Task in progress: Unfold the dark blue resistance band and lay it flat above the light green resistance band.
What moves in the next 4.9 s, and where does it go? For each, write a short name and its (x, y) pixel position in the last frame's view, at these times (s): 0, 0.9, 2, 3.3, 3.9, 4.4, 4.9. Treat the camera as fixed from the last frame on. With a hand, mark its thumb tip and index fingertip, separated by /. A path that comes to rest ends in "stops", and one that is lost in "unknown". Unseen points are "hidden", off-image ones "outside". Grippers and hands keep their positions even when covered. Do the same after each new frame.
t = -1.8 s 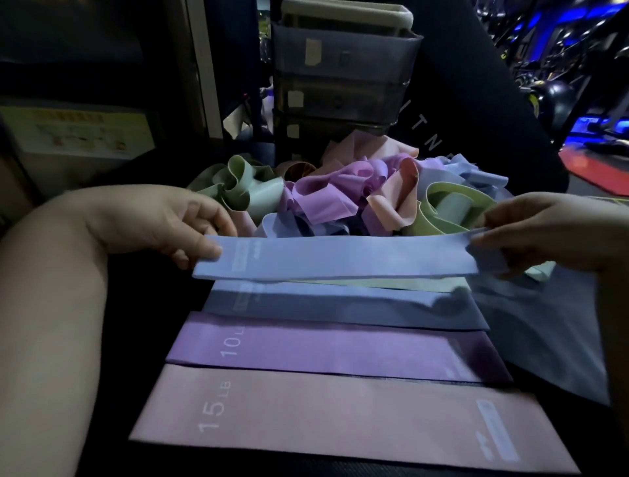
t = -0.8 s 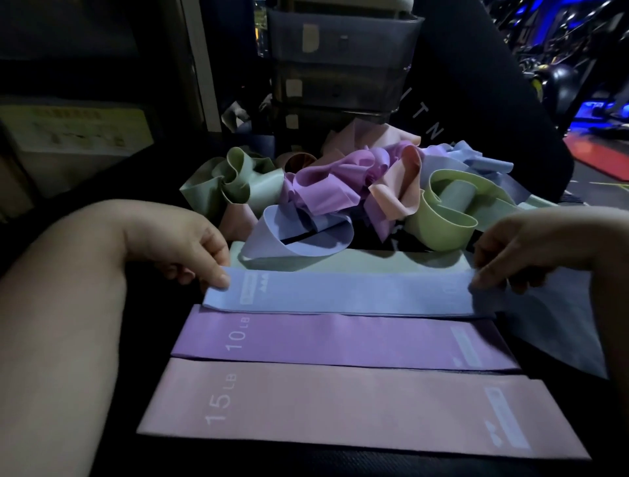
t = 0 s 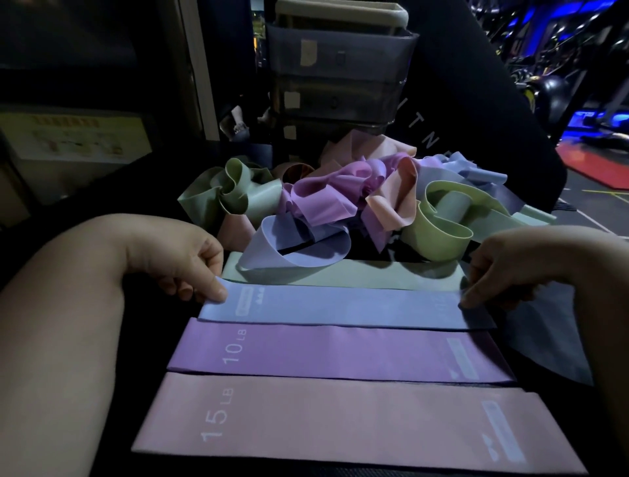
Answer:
blue resistance band: (297, 244) (309, 229) (343, 201) (375, 199) (358, 192) (353, 184) (363, 181)
left hand: (222, 313)/(207, 286) (277, 217)/(280, 214) (302, 203)/(292, 196) (273, 185)/(264, 177) (257, 212)/(256, 173) (215, 181)/(241, 175) (252, 188)/(252, 173)
right hand: (459, 315)/(488, 306) (374, 262)/(365, 235) (386, 234)/(393, 190) (472, 147)/(489, 155) (502, 201)/(497, 158) (488, 179)/(461, 166) (497, 164)/(464, 159)

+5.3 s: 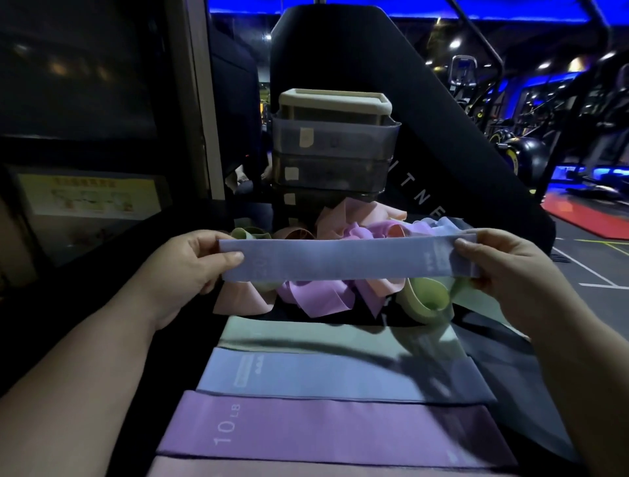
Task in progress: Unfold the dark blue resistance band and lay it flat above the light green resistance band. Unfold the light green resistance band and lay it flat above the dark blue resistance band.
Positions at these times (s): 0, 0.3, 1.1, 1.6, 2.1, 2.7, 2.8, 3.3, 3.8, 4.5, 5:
blue resistance band: (347, 259) (354, 285) (346, 360) (339, 376) stops
light green resistance band: (426, 299) (426, 299) (426, 299) (426, 299) (426, 299) (426, 299) (426, 299) (426, 299) (420, 291) (403, 295) (354, 319)
tangled bunch of green bands: (482, 300) (482, 300) (482, 300) (482, 300) (482, 300) (482, 300) (482, 300) (482, 300) (482, 300) (519, 330) (499, 331)
left hand: (237, 255)/(246, 253) (246, 298)/(251, 274) (226, 363)/(220, 348) (225, 381)/(211, 353) (226, 368)/(214, 351) (222, 360)/(214, 345) (222, 363)/(214, 348) (258, 343)/(241, 320) (300, 315)/(303, 305) (327, 315)/(333, 298) (346, 317)/(346, 279)
right hand: (451, 245)/(446, 249) (460, 260)/(466, 264) (492, 368)/(484, 358) (460, 367)/(473, 367) (458, 374)/(475, 366) (453, 368)/(470, 362) (455, 371)/(470, 365) (444, 347)/(476, 352) (406, 312)/(425, 292) (416, 265)/(398, 245) (357, 302)/(341, 269)

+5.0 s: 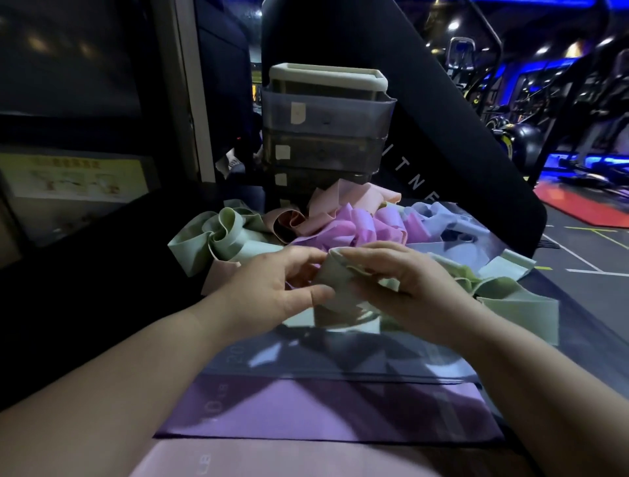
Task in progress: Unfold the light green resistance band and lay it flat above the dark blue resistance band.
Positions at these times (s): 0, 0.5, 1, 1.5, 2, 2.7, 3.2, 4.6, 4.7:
light green resistance band: (344, 290) (350, 284) (346, 271) (329, 277) (313, 281) (328, 286) (342, 278) (344, 263) (344, 264)
tangled bunch of green bands: (496, 300) (469, 313) (460, 311) (481, 292) (494, 296) (517, 305) stops
left hand: (338, 295)/(338, 258) (325, 282)/(327, 263) (302, 265)/(312, 259) (261, 237)/(279, 221) (254, 229)/(274, 218) (292, 239)/(304, 234) (295, 252)/(296, 216) (292, 276)/(298, 233) (281, 267)/(285, 235)
right hand: (349, 281)/(333, 247) (392, 270)/(382, 249) (410, 287)/(400, 266) (464, 239)/(462, 221) (482, 228)/(507, 215) (334, 299)/(338, 282) (370, 250)/(369, 263) (389, 281)/(357, 231) (385, 273)/(366, 236)

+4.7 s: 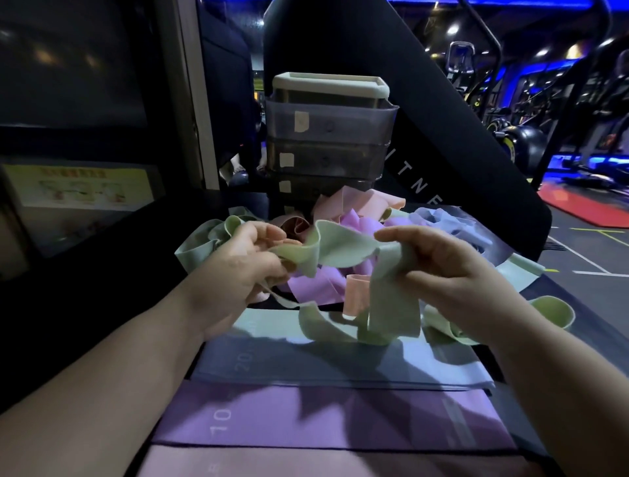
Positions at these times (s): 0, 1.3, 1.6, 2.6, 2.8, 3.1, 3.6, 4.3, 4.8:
light green resistance band: (349, 270) (349, 267) (347, 264) (302, 273) (294, 273) (301, 290) (339, 299) (337, 310) (339, 320)
left hand: (288, 275)/(291, 243) (264, 313)/(275, 265) (256, 296)/(262, 279) (197, 214)/(203, 221) (182, 203)/(192, 219) (198, 216)/(205, 235) (252, 270)/(245, 278) (255, 274)/(240, 286) (266, 311)/(242, 304)
right hand: (391, 279)/(371, 244) (433, 236)/(423, 224) (441, 235)/(428, 220) (394, 291)/(393, 276) (377, 291)/(383, 282) (383, 288)/(385, 294) (431, 275)/(426, 285) (428, 314)/(435, 313) (428, 312)/(428, 306)

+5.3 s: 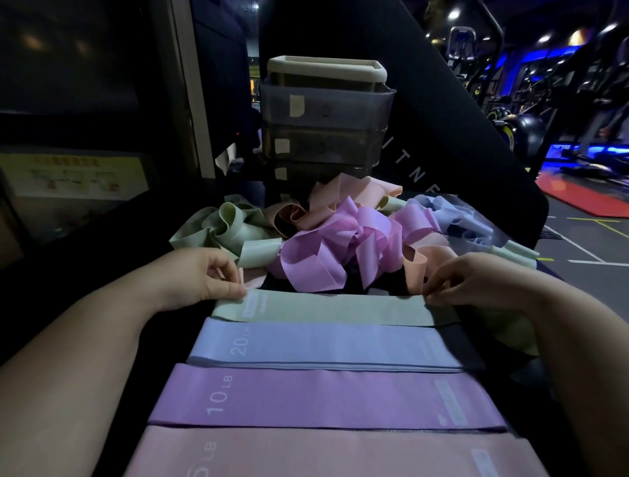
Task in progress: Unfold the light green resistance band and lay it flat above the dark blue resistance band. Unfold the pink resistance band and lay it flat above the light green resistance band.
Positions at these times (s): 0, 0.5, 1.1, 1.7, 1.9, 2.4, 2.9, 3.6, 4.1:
light green resistance band: (332, 308) (329, 309) (348, 306) stops
pink resistance band: (427, 263) (427, 263) (420, 264) (427, 261) (423, 263) (430, 230) (351, 267) (354, 224) (359, 209)
left hand: (250, 295)/(239, 290) (248, 299)/(235, 286) (286, 284)/(277, 281) (300, 294)/(298, 288) (303, 294)/(300, 289) (336, 285)/(335, 261) (314, 298)/(337, 271) (299, 235)/(300, 233) (286, 220)/(297, 221)
right hand: (423, 302)/(424, 296) (421, 305)/(422, 294) (407, 259)/(421, 249) (414, 271)/(432, 268) (431, 261)/(440, 266) (402, 224)/(419, 228) (352, 277)/(328, 259) (419, 234)/(416, 238) (427, 205)/(428, 217)

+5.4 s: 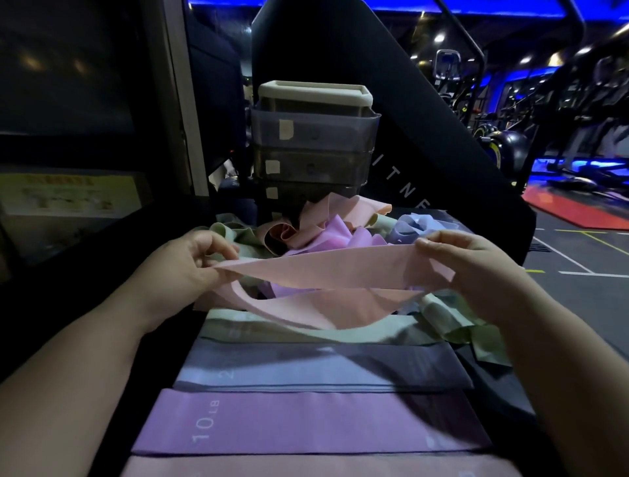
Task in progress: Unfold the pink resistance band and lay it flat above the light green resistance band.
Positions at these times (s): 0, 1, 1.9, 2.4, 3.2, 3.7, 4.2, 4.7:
pink resistance band: (329, 280) (311, 263) (324, 286) (328, 316) (333, 442) (332, 474) (335, 470) outside
left hand: (243, 271)/(238, 262) (214, 230)/(219, 237) (221, 293)/(227, 284) (206, 319)/(203, 303) (161, 407)/(153, 391) (157, 444)/(149, 422) (148, 440)/(144, 419) outside/(133, 448)
right hand: (428, 251)/(412, 254) (410, 257)/(411, 266) (428, 275)/(422, 268) (438, 295)/(441, 282) (497, 410)/(500, 405) (506, 452)/(503, 446) (518, 443)/(513, 437) outside/(520, 474)

